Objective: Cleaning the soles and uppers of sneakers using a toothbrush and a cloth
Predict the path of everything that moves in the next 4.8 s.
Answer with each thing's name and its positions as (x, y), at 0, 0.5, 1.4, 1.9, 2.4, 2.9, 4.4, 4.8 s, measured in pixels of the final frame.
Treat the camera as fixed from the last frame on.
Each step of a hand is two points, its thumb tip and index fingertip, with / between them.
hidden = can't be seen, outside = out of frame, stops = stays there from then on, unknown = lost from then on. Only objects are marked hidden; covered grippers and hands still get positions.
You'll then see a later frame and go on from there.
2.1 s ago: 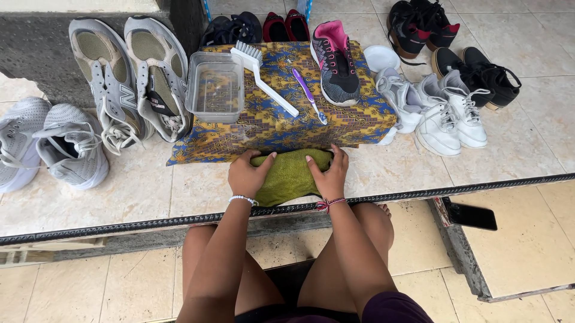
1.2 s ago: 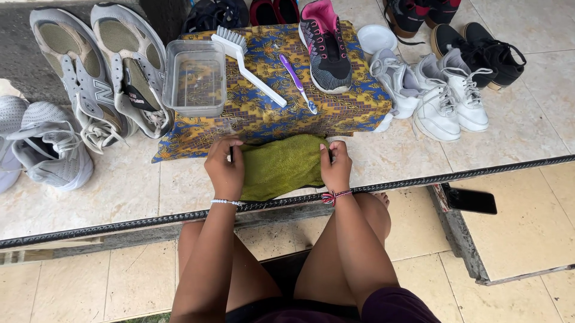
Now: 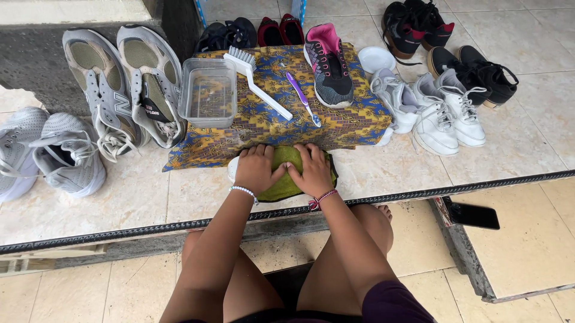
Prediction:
olive green cloth: (286, 172) (288, 180) (288, 178) (282, 180) (282, 182) (284, 180) (275, 185) (277, 181)
black and pink sneaker: (280, 174) (279, 182) (281, 179) (280, 183) (280, 186) (282, 183) (279, 189) (279, 183)
left hand: (284, 163)/(269, 154) (284, 169)/(266, 164) (273, 151)/(267, 166) (272, 168)/(268, 159) (276, 195)/(268, 157) (277, 194)/(270, 156) (259, 203)/(237, 168) (262, 194)/(241, 161)
right hand: (290, 164)/(296, 147) (296, 145)/(305, 162) (269, 188)/(280, 153) (271, 188)/(278, 155) (281, 202)/(276, 157) (278, 199)/(278, 157) (299, 167)/(286, 158) (288, 183)/(282, 165)

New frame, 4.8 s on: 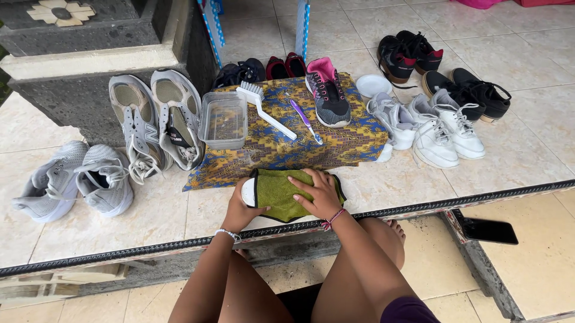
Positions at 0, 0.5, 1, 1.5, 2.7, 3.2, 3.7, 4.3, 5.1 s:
olive green cloth: (286, 194) (287, 191) (292, 186) (293, 185) (297, 180) (302, 170) (275, 174) (308, 169) (337, 178)
left hand: (272, 206)/(253, 177) (258, 180)/(260, 177) (262, 183)/(263, 172) (261, 185)/(263, 174) (264, 186)/(269, 179) (262, 190)/(267, 181) (260, 189)/(267, 179) (260, 191)/(264, 181) (280, 208)/(268, 182)
right hand: (296, 195)/(290, 180) (299, 191)/(296, 180) (313, 181)/(317, 164) (315, 178)/(313, 178) (307, 187)/(311, 185) (292, 189)/(301, 173) (289, 188)/(280, 183) (305, 187)/(316, 170) (338, 179)/(339, 172)

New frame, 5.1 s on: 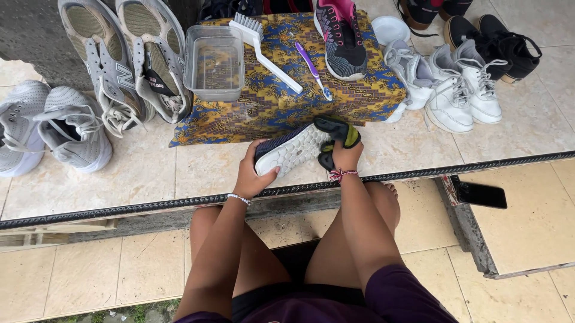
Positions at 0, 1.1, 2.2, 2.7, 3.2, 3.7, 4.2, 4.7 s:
olive green cloth: (340, 136) (328, 145) (360, 143) (375, 118) (338, 62) (332, 84) (328, 95) (334, 103)
black and pink sneaker: (296, 147) (297, 135) (310, 126) (317, 82) (297, 27) (301, 29) (302, 25) (304, 23)
black and pink sneaker: (340, 39) (340, 39) (340, 39) (340, 39) (340, 39) (340, 39) (340, 39) (340, 51)
purple toothbrush: (314, 71) (314, 71) (285, 66) (261, 66) stops
white scrub brush: (264, 59) (264, 59) (262, 55) (247, 54) stops
left hand: (279, 169)/(266, 139) (298, 175)/(293, 131) (307, 91)/(321, 87) (279, 94)/(279, 90) (279, 90)/(282, 81) (301, 94)/(294, 41) (305, 91)/(297, 44) (307, 89)/(296, 47)
right hand: (341, 137)/(343, 129) (316, 169)/(317, 145) (350, 178)/(334, 136) (349, 154)/(361, 113) (307, 93)/(306, 61) (340, 78)/(340, 63) (338, 77)/(350, 57) (337, 93)/(351, 72)

